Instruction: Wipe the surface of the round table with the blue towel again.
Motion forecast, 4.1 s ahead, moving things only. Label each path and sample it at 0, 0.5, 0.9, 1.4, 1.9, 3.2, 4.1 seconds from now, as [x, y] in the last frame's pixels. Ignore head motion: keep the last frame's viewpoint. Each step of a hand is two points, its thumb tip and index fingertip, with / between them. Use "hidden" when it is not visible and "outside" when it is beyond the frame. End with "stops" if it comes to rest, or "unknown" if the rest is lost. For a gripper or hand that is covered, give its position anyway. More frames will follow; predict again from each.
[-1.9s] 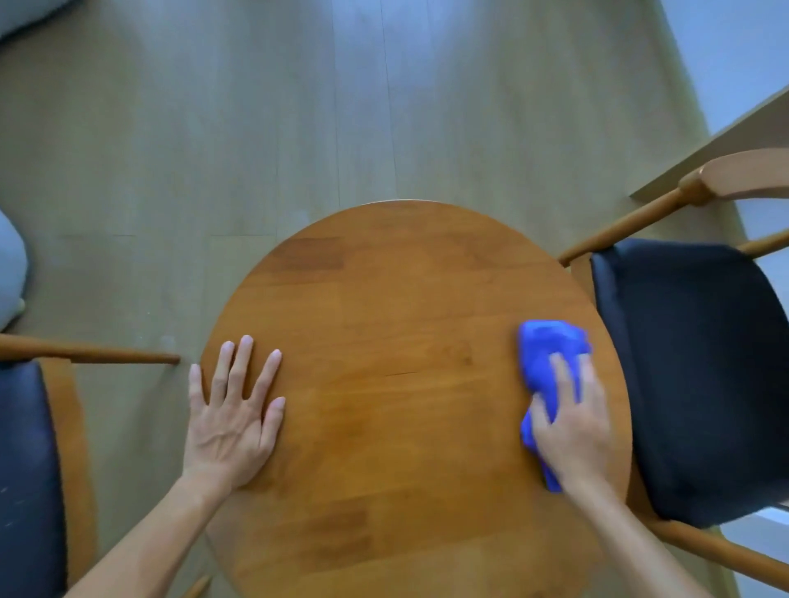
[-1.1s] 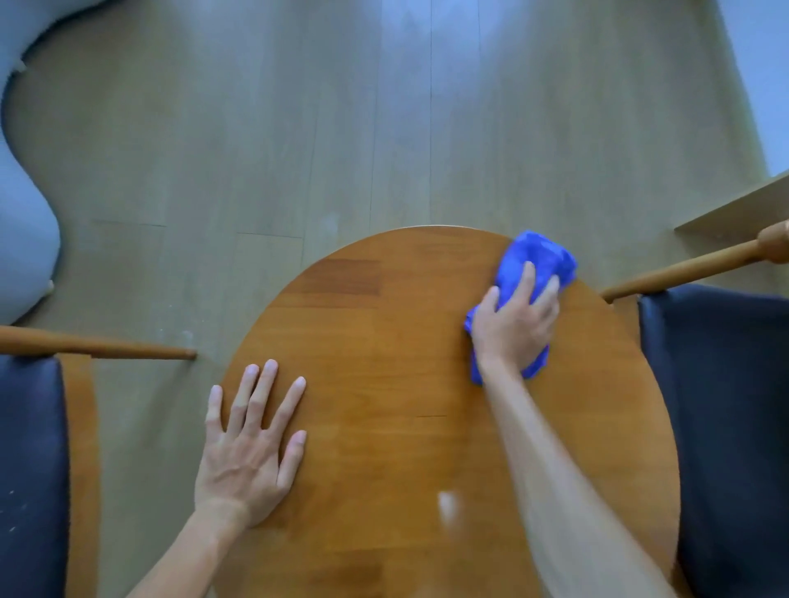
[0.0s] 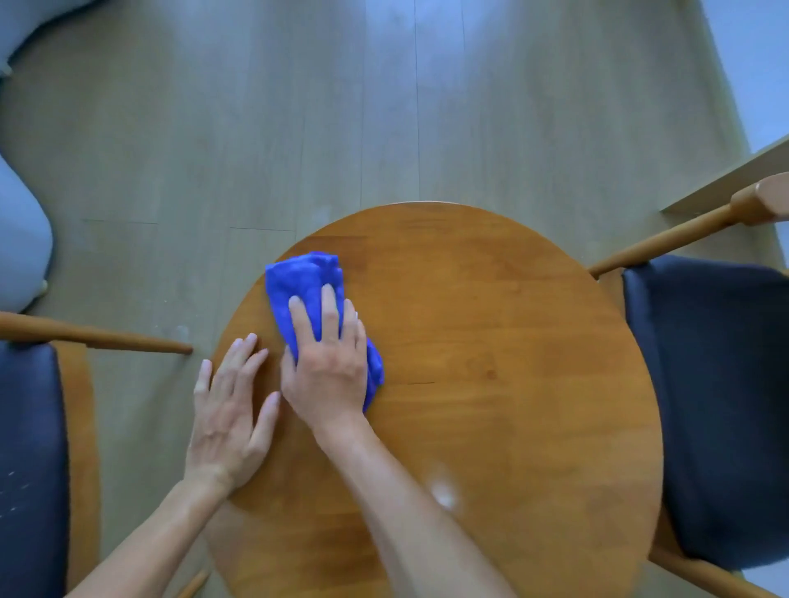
blue towel: [318, 318] [466, 340] [309, 380] [404, 374] [453, 438] [263, 484] [387, 534]
left hand: [276, 393]/[266, 351] [249, 386]/[251, 345] [327, 389]/[306, 326] [408, 415]/[415, 363] [482, 475]/[469, 427] [286, 488]/[257, 453] [418, 553]/[390, 514]
right hand: [296, 345]/[303, 301] [434, 356]/[465, 323] [479, 408]/[489, 367] [505, 407]/[518, 371] [525, 413]/[522, 372] [584, 439]/[571, 396] [575, 435]/[565, 396]

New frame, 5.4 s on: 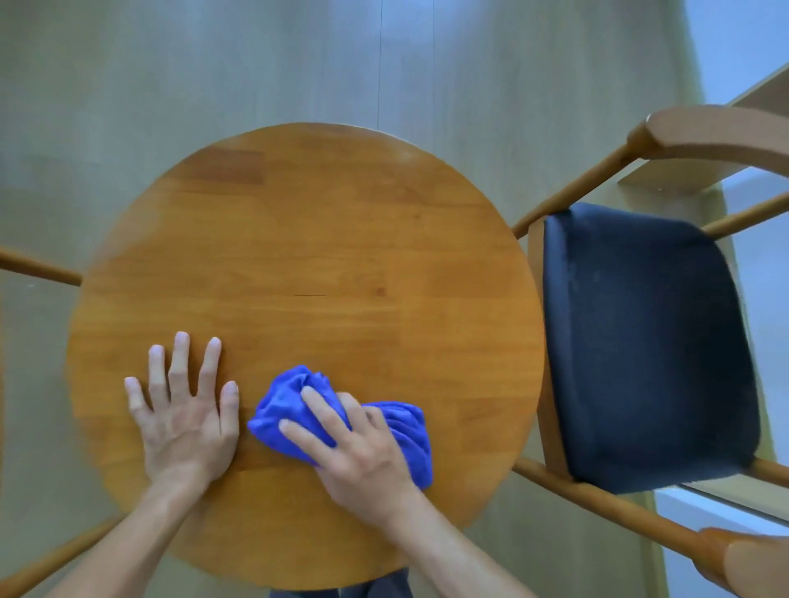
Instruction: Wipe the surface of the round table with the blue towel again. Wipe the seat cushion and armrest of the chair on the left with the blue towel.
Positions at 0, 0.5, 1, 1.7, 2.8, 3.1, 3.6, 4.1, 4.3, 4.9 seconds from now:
blue towel: [339, 428] [384, 224] [330, 179] [480, 229] [210, 485] [234, 481] [104, 573] hidden hidden hidden
left hand: [226, 384]/[208, 342] [228, 382]/[209, 339] [231, 384]/[214, 342] [230, 383]/[214, 341] [165, 417]/[158, 377] [234, 455]/[188, 454] [136, 579]/[49, 572] unknown
right hand: [323, 436]/[293, 413] [356, 212]/[377, 174] [302, 175]/[310, 135] [461, 216]/[479, 184] [204, 493]/[206, 427] [351, 519]/[345, 475] [177, 577]/[158, 443] unknown

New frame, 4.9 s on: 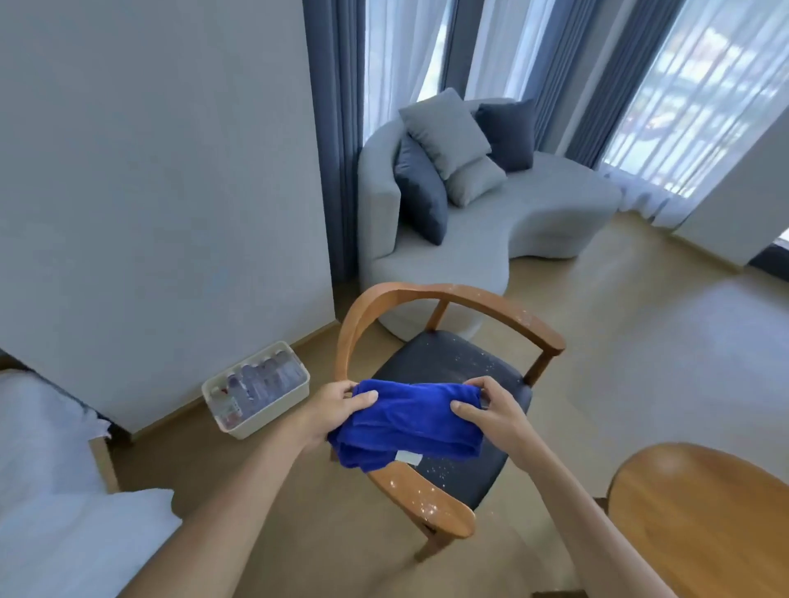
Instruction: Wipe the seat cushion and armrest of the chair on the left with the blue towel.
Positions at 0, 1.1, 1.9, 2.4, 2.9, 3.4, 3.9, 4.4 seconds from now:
blue towel: [407, 422] [420, 367] [443, 358] [444, 362] [518, 422] [436, 345] [519, 441] [440, 356]
left hand: [377, 394]/[375, 396] [424, 345]/[433, 340] [415, 336]/[423, 329] [423, 345]/[427, 333] [423, 344]/[426, 333] [420, 345]/[422, 333] [418, 347]/[420, 335] [407, 342]/[412, 341]
right hand: [453, 399]/[459, 387] [431, 384]/[435, 385] [423, 351]/[438, 345] [441, 360]/[439, 349] [523, 412]/[530, 406] [437, 341]/[434, 335] [531, 428]/[539, 424] [425, 352]/[433, 345]

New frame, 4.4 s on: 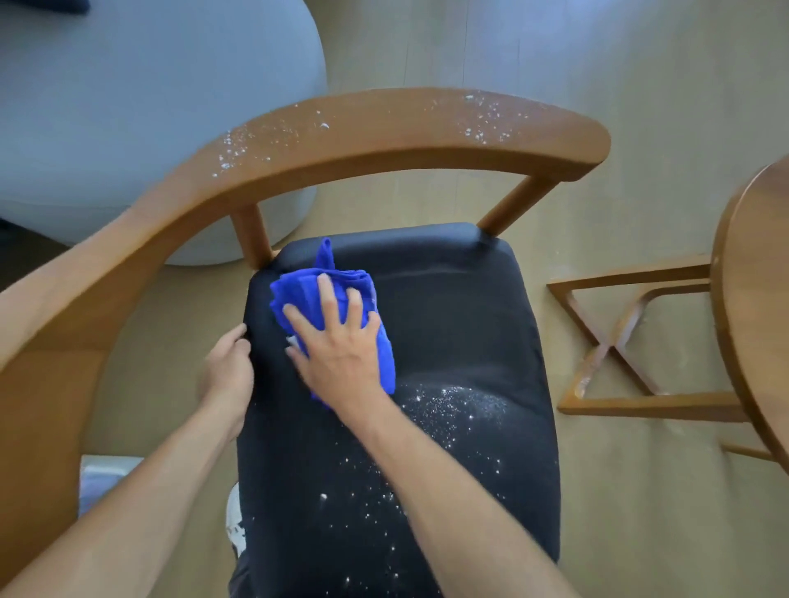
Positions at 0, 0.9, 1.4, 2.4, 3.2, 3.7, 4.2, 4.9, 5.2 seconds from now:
blue towel: [333, 327] [302, 406] [556, 430] [320, 477] [401, 514] [466, 557] [358, 483] [362, 493] [373, 495]
left hand: [241, 344]/[247, 322] [239, 347]/[250, 345] [249, 379]/[250, 337] [260, 389]/[309, 352] [272, 398]/[309, 358] [271, 397]/[310, 357] [265, 383]/[301, 349] [280, 383]/[296, 363] [312, 452]/[325, 452]
right hand: [298, 345]/[299, 313] [312, 424]/[287, 420] [545, 429]/[547, 399] [306, 531]/[288, 506] [407, 559]/[392, 546] [525, 596]/outside [356, 555]/[341, 517] [409, 464]/[433, 421] [413, 458]/[425, 448]

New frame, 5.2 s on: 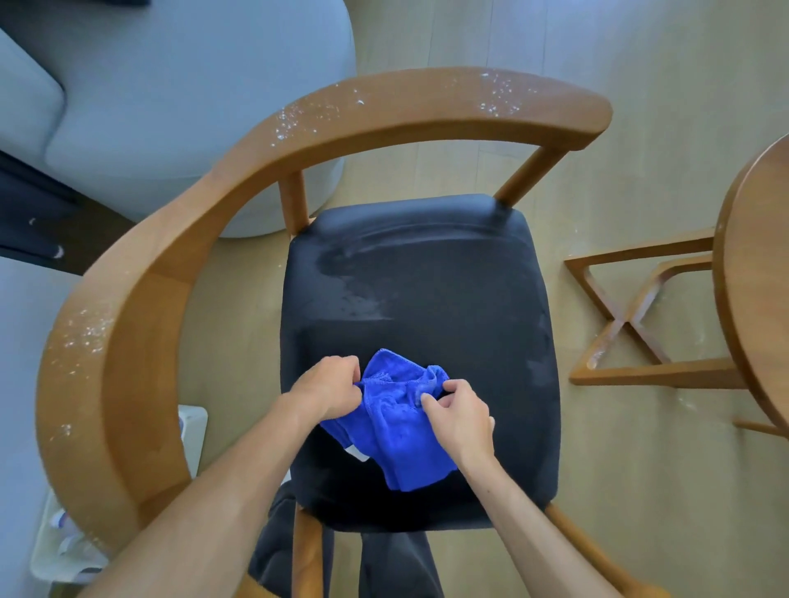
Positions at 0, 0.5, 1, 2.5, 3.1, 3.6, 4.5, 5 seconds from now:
left hand: [344, 384]/[354, 386] [375, 383]/[378, 382] [384, 340]/[401, 353] unknown
right hand: [428, 393]/[439, 388] [447, 372]/[441, 378] [471, 384]/[467, 381] unknown

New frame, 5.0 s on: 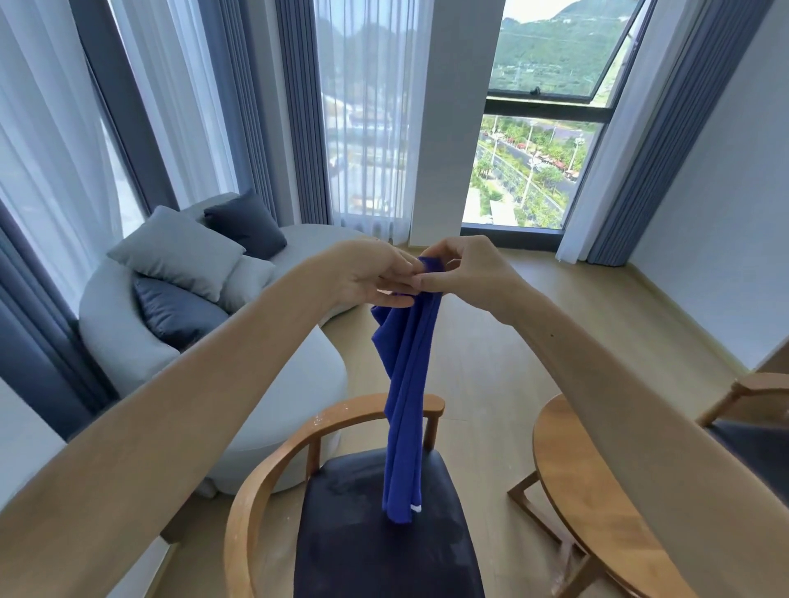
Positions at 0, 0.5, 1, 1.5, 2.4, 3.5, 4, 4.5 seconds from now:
blue towel: [408, 382] [415, 387] [416, 374] [414, 350] [468, 357] [524, 354] [474, 362] [401, 383]
left hand: [414, 277]/[427, 274] [390, 304]/[390, 293] [366, 236]/[378, 238] [395, 231]/[407, 237] [411, 418]/[421, 415] [472, 400]/[483, 392] [388, 390]/[394, 392] [365, 308]/[354, 315]
right hand: [412, 277]/[417, 267] [450, 251]/[440, 243] [500, 253]/[472, 246] [509, 258]/[494, 251] [503, 178]/[501, 177] [585, 165]/[579, 163] [604, 253]/[607, 254] [528, 402]/[505, 392]

